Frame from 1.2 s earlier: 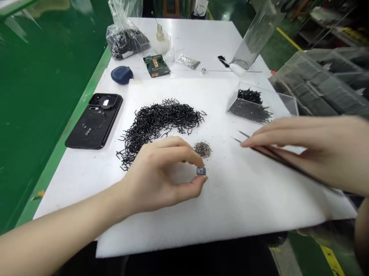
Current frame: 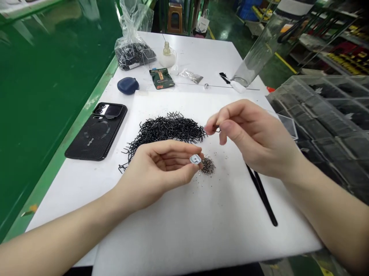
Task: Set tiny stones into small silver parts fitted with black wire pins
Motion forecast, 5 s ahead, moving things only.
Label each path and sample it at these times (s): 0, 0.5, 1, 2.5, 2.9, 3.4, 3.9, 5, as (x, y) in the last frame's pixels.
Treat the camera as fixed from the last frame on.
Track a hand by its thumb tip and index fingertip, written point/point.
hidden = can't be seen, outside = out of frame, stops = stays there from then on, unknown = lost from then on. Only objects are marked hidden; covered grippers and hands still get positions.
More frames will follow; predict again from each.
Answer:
black forked wire pin: (217, 129) (221, 126) (211, 146) (206, 152) (206, 153) (206, 152) (207, 153) (210, 162)
left hand: (205, 178)/(202, 155) (202, 161)/(197, 150) (206, 160)/(201, 148) (209, 170)/(199, 148) (210, 170)/(199, 148) (210, 168)/(199, 147) (211, 169)/(200, 148) (217, 177)/(203, 156)
right hand: (210, 125)/(213, 132) (215, 120)/(221, 122) (208, 150)/(212, 147) (209, 154)/(208, 123) (207, 157)/(212, 134) (208, 157)/(216, 139) (208, 158)/(218, 147) (209, 161)/(217, 162)

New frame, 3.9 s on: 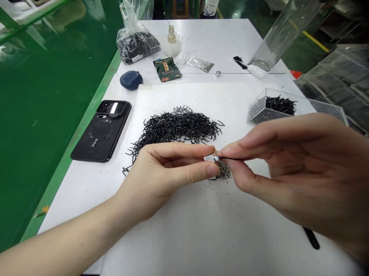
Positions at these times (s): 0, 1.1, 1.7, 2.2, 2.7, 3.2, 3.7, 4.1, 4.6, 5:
black tweezers: (310, 235) (310, 235) (310, 235) (310, 235) (310, 235) (310, 235) (310, 235) hidden (307, 148) (302, 154)
small silver metal block: (212, 159) (215, 168) (215, 166) (215, 164) (211, 168) hidden hidden hidden (220, 207) (222, 207)
black forked wire pin: (225, 158) (229, 168) (230, 166) (230, 163) (257, 130) hidden hidden hidden hidden hidden
left hand: (230, 177)/(215, 150) (240, 190)/(219, 161) (241, 190)/(218, 160) (243, 182)/(222, 156) (227, 182)/(225, 167) (213, 212)/(227, 227) (215, 211)/(234, 231) (221, 209)/(230, 216) (224, 212)/(219, 207) (212, 199)/(218, 211)
right hand: (225, 162)/(243, 152) (226, 166)/(240, 170) (224, 164)/(247, 169) (221, 164)/(246, 159) (249, 129)/(276, 117) (318, 91)/(312, 94) (272, 182)/(270, 172) (290, 145)/(266, 141) (241, 169)/(241, 168) (240, 170)/(238, 169)

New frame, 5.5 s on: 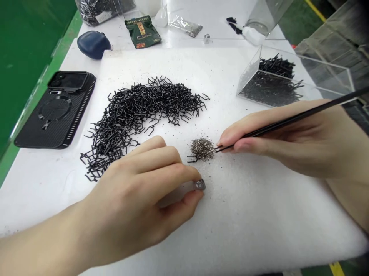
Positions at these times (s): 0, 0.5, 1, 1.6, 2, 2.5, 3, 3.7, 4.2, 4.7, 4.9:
black tweezers: (294, 119) (274, 152) (266, 155) (266, 153) (266, 153) (264, 152) (269, 153) (276, 148) (278, 145) (277, 139) (277, 142)
left hand: (190, 178)/(196, 189) (195, 179)/(201, 183) (196, 179)/(203, 182) (194, 175)/(195, 186) (193, 179)/(189, 195) (193, 177)/(191, 193) (201, 198)/(186, 226) (195, 194)/(181, 225) (194, 186)/(180, 214) (194, 178)/(185, 197) (193, 179)/(186, 197)
right hand: (223, 148)/(224, 147) (217, 187)/(216, 190) (217, 186)/(212, 187) (219, 187)/(213, 187) (219, 185)/(214, 185) (222, 181)/(216, 184) (214, 190)/(217, 190) (215, 183)/(215, 191) (214, 181)/(215, 189) (215, 176)/(219, 181) (215, 177)/(220, 183)

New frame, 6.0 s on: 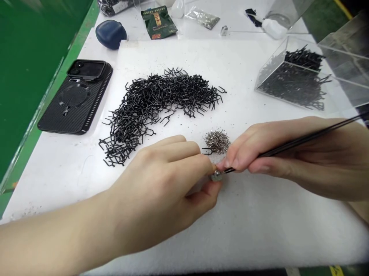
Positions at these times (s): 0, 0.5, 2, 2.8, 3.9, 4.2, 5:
black tweezers: (299, 140) (300, 138) (335, 202) stops
small silver metal block: (217, 176) (217, 176) (200, 140) (193, 121) (207, 134) (206, 131) (213, 130)
black forked wire pin: (208, 151) (208, 151) (208, 151) (226, 120) (272, 90) (259, 83) (250, 93)
left hand: (208, 169)/(205, 179) (207, 170)/(204, 179) (205, 155)/(209, 144) (207, 143)/(207, 119) (221, 143)/(210, 124) (217, 139)/(213, 122) (226, 142)/(222, 118)
right hand: (236, 178)/(234, 180) (235, 175)/(235, 176) (305, 152)/(270, 152) (223, 119)/(225, 127) unknown

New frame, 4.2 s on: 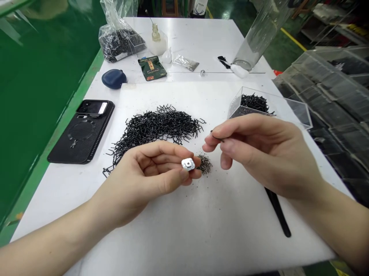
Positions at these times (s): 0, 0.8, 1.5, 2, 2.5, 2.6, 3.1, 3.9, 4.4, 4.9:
small silver metal block: (188, 164) (191, 164) (190, 164) (191, 164) (191, 164) (191, 164) (192, 166) (193, 174) (193, 172) (193, 170)
black forked wire pin: (216, 135) (210, 143) (204, 161) (205, 163) (205, 162) (205, 162) (205, 165) (208, 172) (208, 171) (210, 167)
left hand: (196, 169)/(191, 159) (202, 172)/(196, 157) (210, 171)/(197, 157) (209, 183)/(197, 157) (210, 181)/(197, 156) (211, 180)/(197, 156) (210, 180)/(197, 157) (212, 190)/(197, 165) (212, 190)/(196, 164) (213, 194)/(197, 163)
right hand: (210, 148)/(214, 142) (211, 153)/(209, 165) (218, 160)/(212, 176) (216, 159)/(209, 175) (217, 158)/(208, 181) (217, 156)/(208, 177) (214, 161)/(208, 189) (211, 170)/(213, 180) (210, 170)/(214, 179) (211, 168)/(216, 175)

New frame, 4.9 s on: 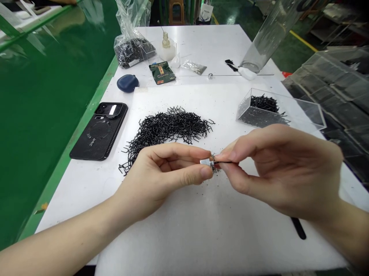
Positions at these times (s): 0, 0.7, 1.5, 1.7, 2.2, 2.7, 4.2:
small silver metal block: (207, 163) (211, 182) (213, 196) (213, 196) (213, 196) (213, 196) (198, 171)
black forked wire pin: (223, 162) (237, 141) (234, 146) (233, 145) (231, 146) (256, 104) hidden
left hand: (226, 187)/(210, 157) (226, 216)/(230, 223) (238, 235)/(243, 158) (219, 219)/(241, 156) (199, 190)/(235, 159) (193, 176)/(221, 146) (195, 172)/(204, 171)
right hand: (222, 164)/(230, 168) (226, 143)/(251, 140) (224, 150)/(245, 144) (222, 151)/(247, 145) (222, 151)/(243, 149) (253, 109)/(268, 99) (316, 85)/(263, 117)

